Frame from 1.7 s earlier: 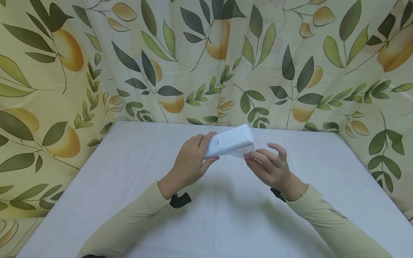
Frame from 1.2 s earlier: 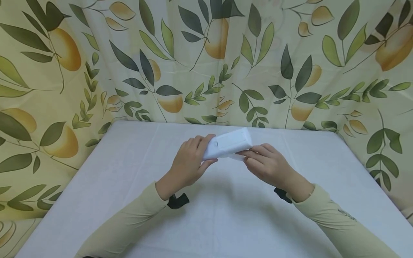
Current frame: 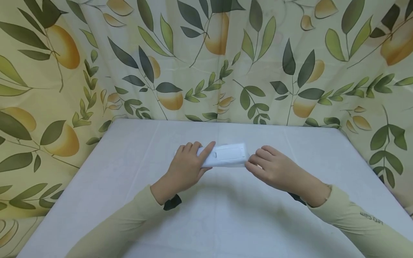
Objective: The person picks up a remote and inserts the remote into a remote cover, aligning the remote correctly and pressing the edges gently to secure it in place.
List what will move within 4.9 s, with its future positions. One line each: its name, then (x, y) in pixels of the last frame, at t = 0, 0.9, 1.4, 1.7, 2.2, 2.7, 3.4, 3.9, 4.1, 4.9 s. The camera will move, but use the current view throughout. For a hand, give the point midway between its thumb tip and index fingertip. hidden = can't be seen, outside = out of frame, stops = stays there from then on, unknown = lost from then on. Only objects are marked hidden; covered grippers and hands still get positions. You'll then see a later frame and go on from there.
white remote in clear plastic cover: (214, 156) (213, 163) (213, 165) (213, 167) (211, 166) (210, 162) (218, 165) (220, 158) (222, 160) (216, 153)
left hand: (220, 155) (220, 164) (220, 166) (220, 167) (220, 165) (215, 161) (227, 164) (229, 157) (232, 160) (233, 158)
right hand: (256, 164) (257, 167) (257, 166) (257, 169) (256, 172) (256, 160) (236, 158) (247, 160) (250, 163) (240, 159)

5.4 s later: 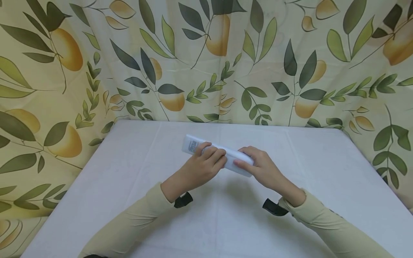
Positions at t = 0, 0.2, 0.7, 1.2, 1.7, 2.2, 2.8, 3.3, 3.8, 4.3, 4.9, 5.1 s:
white remote in clear plastic cover: (219, 155) (219, 155) (217, 157) (217, 159) (217, 154) (218, 159) (218, 159) (220, 164) (222, 152) (232, 149) (232, 153) (231, 156)
left hand: (231, 160) (229, 161) (231, 164) (226, 156) (224, 154) (227, 158) (227, 158) (230, 162) (223, 149) (199, 137) (204, 143) (204, 144)
right hand: (242, 159) (242, 159) (241, 160) (241, 158) (241, 160) (243, 171) (239, 156) (243, 159) (244, 154) (254, 151) (255, 154) (254, 155)

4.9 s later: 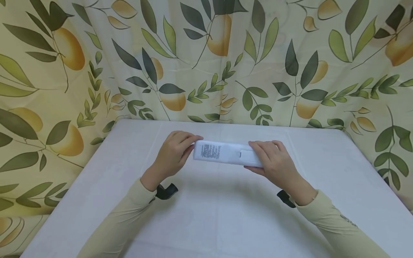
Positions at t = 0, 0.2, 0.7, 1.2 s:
white remote in clear plastic cover: (232, 153) (232, 156) (230, 150) (225, 132)
left hand: (205, 143) (205, 144) (219, 150) (216, 132)
right hand: (255, 154) (255, 155) (249, 152) (248, 134)

